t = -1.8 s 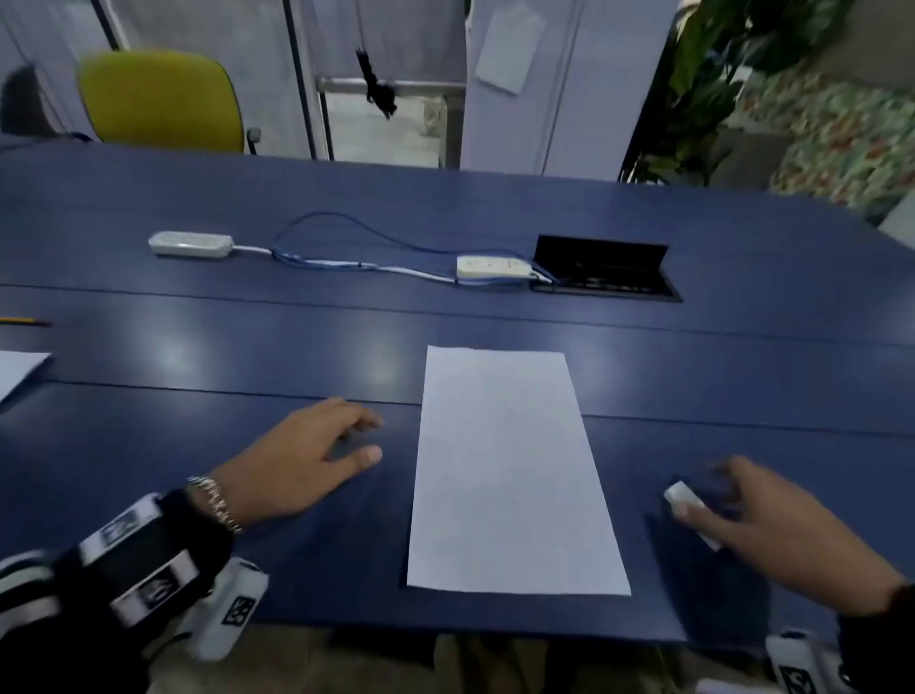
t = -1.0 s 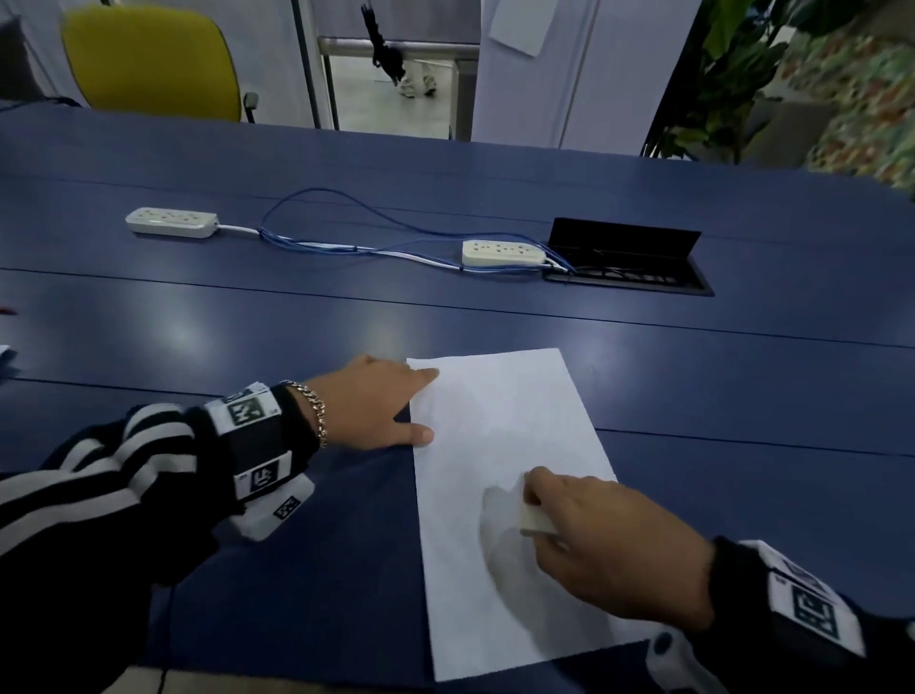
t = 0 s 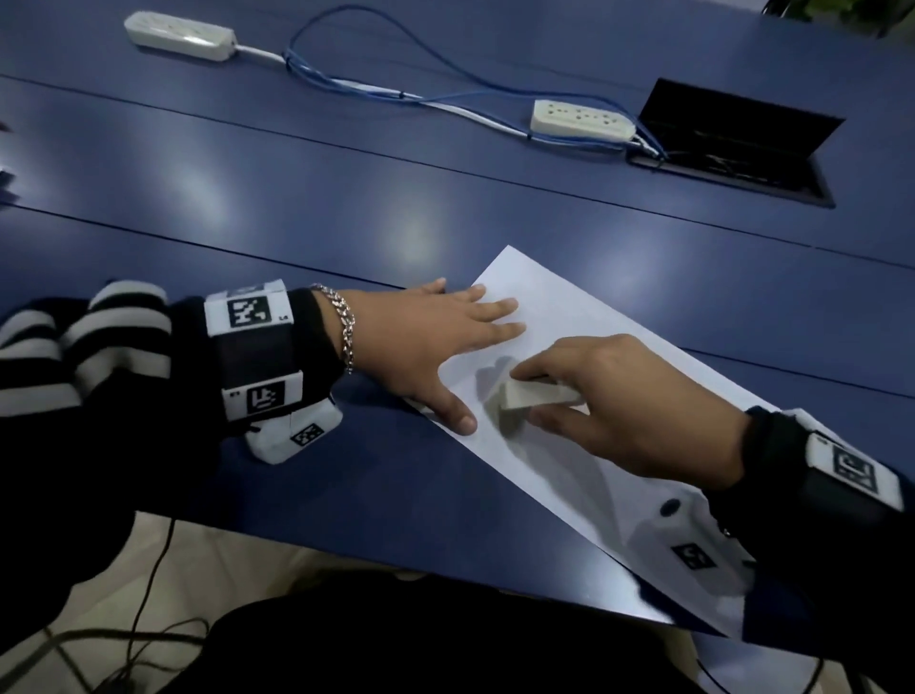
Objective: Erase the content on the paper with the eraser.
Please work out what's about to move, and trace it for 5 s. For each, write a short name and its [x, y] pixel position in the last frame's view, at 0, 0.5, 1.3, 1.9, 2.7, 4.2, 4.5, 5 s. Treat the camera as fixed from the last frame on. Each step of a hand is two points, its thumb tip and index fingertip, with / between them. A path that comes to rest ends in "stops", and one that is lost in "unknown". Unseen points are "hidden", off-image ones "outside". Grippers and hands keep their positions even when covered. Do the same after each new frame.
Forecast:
white rectangular eraser: [539, 393] [528, 380] [524, 398] [535, 397] [541, 431] [560, 457] [592, 438] [513, 427]
left hand: [472, 425]/[520, 319] [462, 430]/[523, 315] [459, 432]/[523, 315] [459, 432]/[524, 312] [456, 432]/[531, 312] [457, 428]/[535, 309] [448, 435]/[521, 316] [441, 439]/[520, 314]
right hand: [526, 416]/[517, 384] [503, 404]/[515, 379] [508, 421]/[513, 398] [513, 417]/[532, 396] [537, 453]/[530, 435] [549, 470]/[544, 445] [573, 458]/[573, 428] [500, 442]/[494, 423]

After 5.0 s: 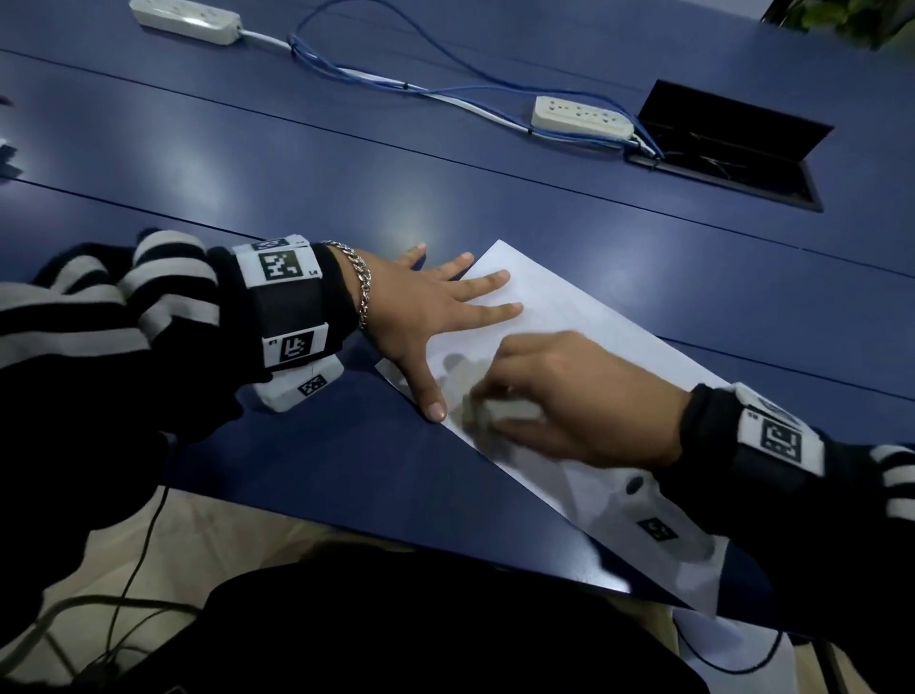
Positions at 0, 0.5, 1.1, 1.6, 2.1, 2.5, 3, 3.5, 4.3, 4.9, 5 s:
white sheet of paper: [588, 414] [588, 414] [588, 414] [584, 432] [539, 451] [531, 457] [531, 457] [531, 457] [531, 457] [588, 416] [589, 416]
white rectangular eraser: [508, 409] [504, 402] [506, 382] [597, 360] [609, 359] [588, 329] [588, 332] [568, 350] [595, 324] [621, 335] [618, 335]
left hand: [437, 421]/[517, 303] [436, 422]/[518, 304] [437, 421]/[517, 303] [445, 369]/[517, 261] [509, 413]/[540, 296] [506, 417]/[546, 290] [508, 419]/[548, 290] [508, 420]/[547, 290] [510, 420]/[550, 287] [519, 415]/[532, 284] [500, 420]/[517, 279]
right hand: [495, 423]/[489, 405] [493, 417]/[486, 402] [488, 399]/[502, 389] [579, 375]/[582, 354] [592, 373]/[597, 352] [575, 345]/[585, 329] [578, 351]/[586, 332] [565, 357]/[571, 339] [582, 340]/[592, 323] [601, 347]/[615, 333] [603, 344]/[618, 330]

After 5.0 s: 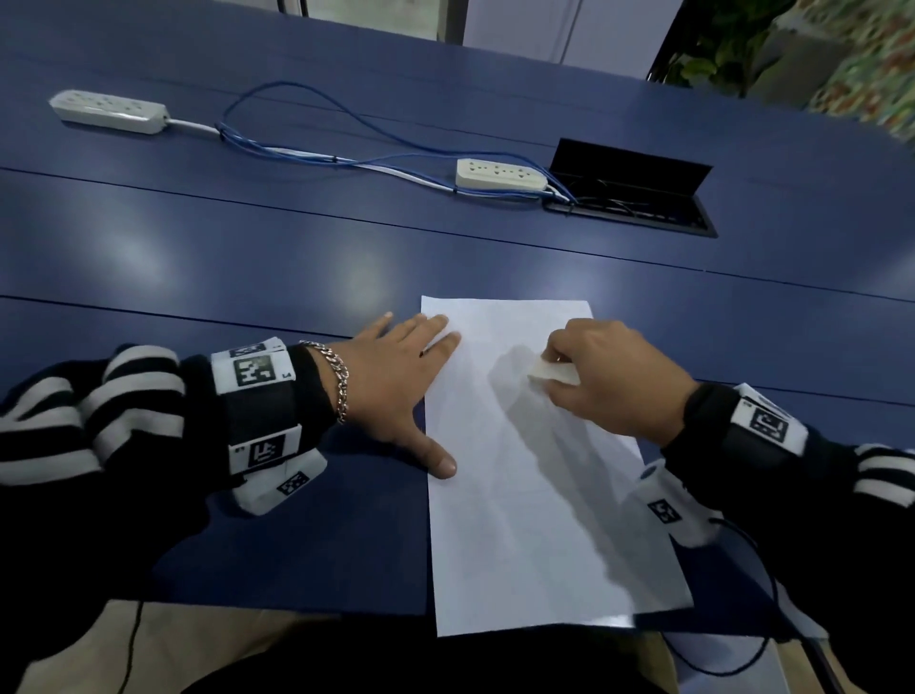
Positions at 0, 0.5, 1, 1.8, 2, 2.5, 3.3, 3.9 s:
white sheet of paper: [533, 454] [536, 447] [536, 447] [536, 447] [536, 447] [536, 447] [564, 450] [554, 444]
white rectangular eraser: [553, 371] [495, 397] [486, 430] [495, 403] [475, 427] [477, 442] [499, 418] [463, 429]
left hand: [453, 469]/[456, 329] [453, 485]/[449, 331] [457, 486]/[450, 332] [463, 503]/[449, 343] [465, 502]/[449, 342] [466, 503]/[449, 342] [418, 482]/[456, 364] [418, 460]/[448, 349]
right hand: [541, 381]/[553, 366] [484, 407]/[498, 385] [477, 441]/[495, 428] [479, 414]/[500, 400] [474, 439]/[488, 428] [471, 453]/[487, 444] [485, 436]/[475, 409] [450, 447]/[458, 430]

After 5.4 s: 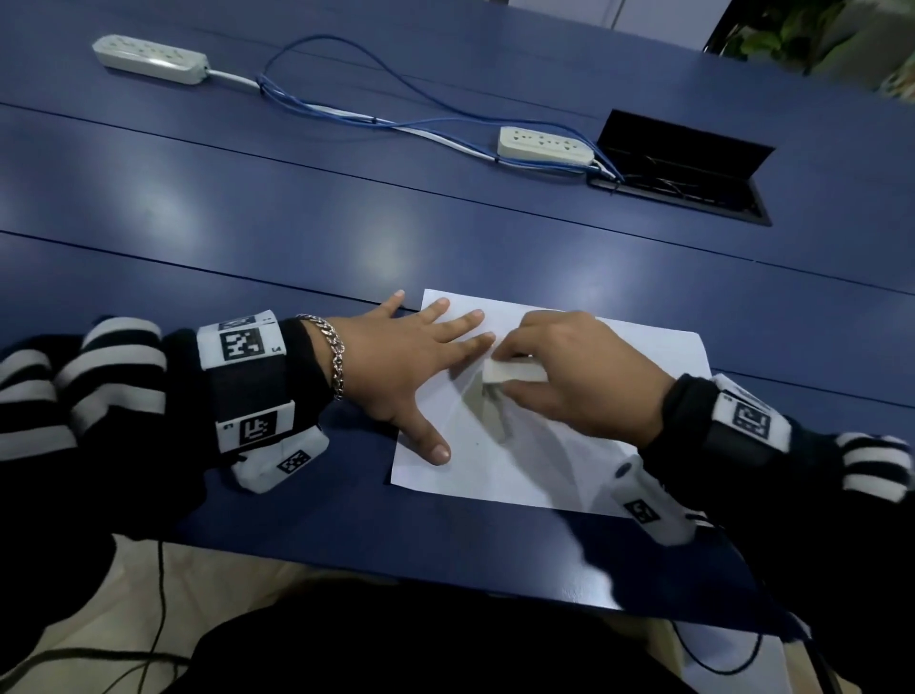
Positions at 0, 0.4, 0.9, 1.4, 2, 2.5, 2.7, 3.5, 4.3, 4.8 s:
white sheet of paper: [559, 401] [558, 401] [558, 401] [566, 428] [567, 431] [567, 431] [567, 431] [557, 409] [555, 407] [535, 400]
white rectangular eraser: [515, 371] [508, 388] [516, 422] [489, 401] [481, 460] [492, 407] [496, 442] [519, 397] [507, 378] [589, 438]
left hand: [447, 458]/[486, 331] [448, 457]/[481, 324] [447, 458]/[482, 322] [421, 467]/[470, 332] [421, 467]/[470, 332] [423, 467]/[465, 326] [422, 468]/[466, 327] [451, 470]/[481, 331] [454, 473]/[478, 325] [462, 490]/[461, 343]
right hand: [498, 390]/[502, 372] [486, 403]/[493, 392] [497, 435]/[491, 416] [476, 419]/[465, 395] [471, 479]/[456, 467] [474, 430]/[468, 413] [476, 458]/[469, 436] [504, 413]/[504, 390] [490, 393]/[499, 384] [569, 447]/[567, 428]

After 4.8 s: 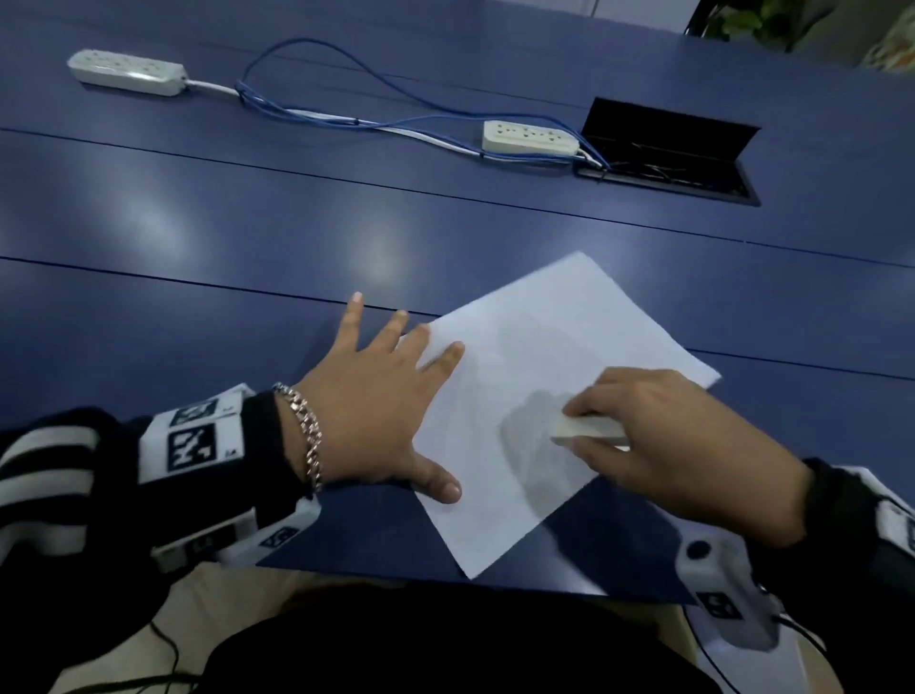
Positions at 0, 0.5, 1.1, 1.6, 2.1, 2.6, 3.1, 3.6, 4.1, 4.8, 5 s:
white sheet of paper: [532, 393] [510, 399] [505, 394] [505, 394] [482, 412] [462, 451] stops
white rectangular eraser: [588, 428] [602, 413] [541, 442] [555, 392] [593, 439] [560, 354] [542, 405] [568, 397] [567, 383] [558, 368] [563, 356]
left hand: [464, 488]/[455, 340] [498, 508]/[494, 390] [480, 511]/[507, 354] [486, 509]/[509, 351] [515, 464]/[474, 371] [504, 464]/[524, 317] [503, 467]/[522, 316] [501, 469]/[521, 321] [524, 457]/[532, 310] stops
right hand: [567, 438]/[565, 420] [587, 426]/[579, 398] [517, 459]/[524, 439] [538, 407]/[541, 386] [576, 453]/[567, 427] [543, 374]/[545, 354] [528, 421]/[535, 414] [550, 413]/[546, 393] [551, 397]/[553, 388] [547, 383]/[554, 378] [551, 375]/[554, 368]

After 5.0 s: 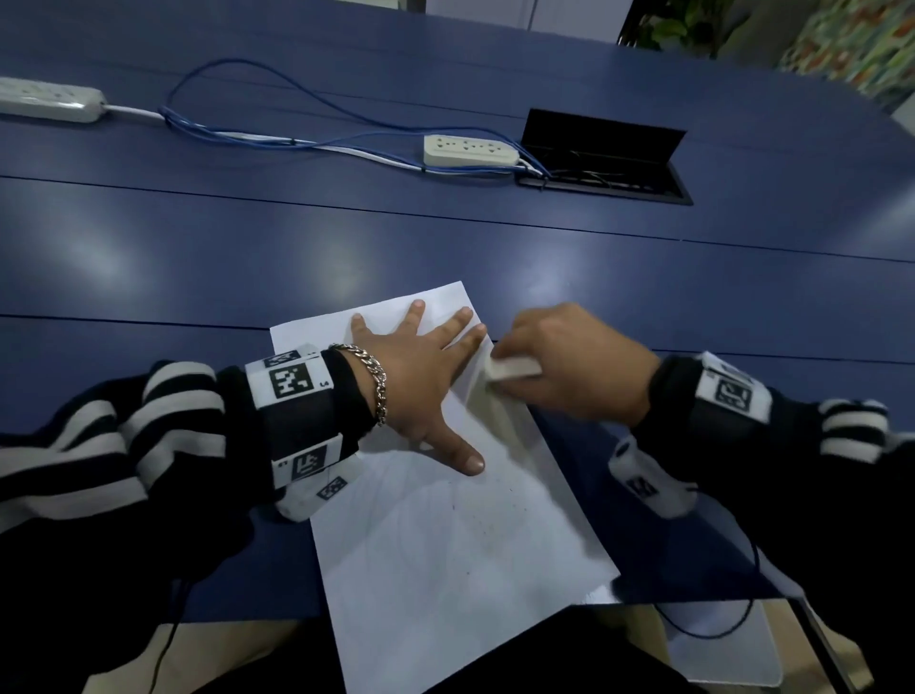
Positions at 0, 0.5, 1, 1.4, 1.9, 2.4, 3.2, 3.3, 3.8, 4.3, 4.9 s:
white sheet of paper: [419, 471] [419, 471] [419, 471] [429, 469] [457, 415] [479, 389] [461, 377] [446, 372] [433, 365] stops
white rectangular eraser: [512, 368] [508, 391] [536, 397] [643, 377] [561, 502] [548, 468] [521, 486] [537, 458] [518, 478] [528, 446] [512, 511]
left hand: [482, 475]/[481, 326] [481, 478]/[480, 326] [474, 477]/[481, 329] [404, 427]/[392, 341] [386, 562]/[426, 388] [419, 532]/[466, 384] [470, 548]/[474, 383] [472, 553]/[474, 390] [464, 531]/[501, 376] stops
right hand: [501, 388]/[504, 380] [499, 407]/[512, 402] [517, 412]/[515, 401] [625, 387]/[614, 362] [546, 523]/[525, 492] [531, 485]/[518, 458] [512, 500]/[519, 493] [527, 474]/[523, 465] [503, 493]/[502, 481] [510, 463]/[513, 451] [508, 525]/[508, 514]

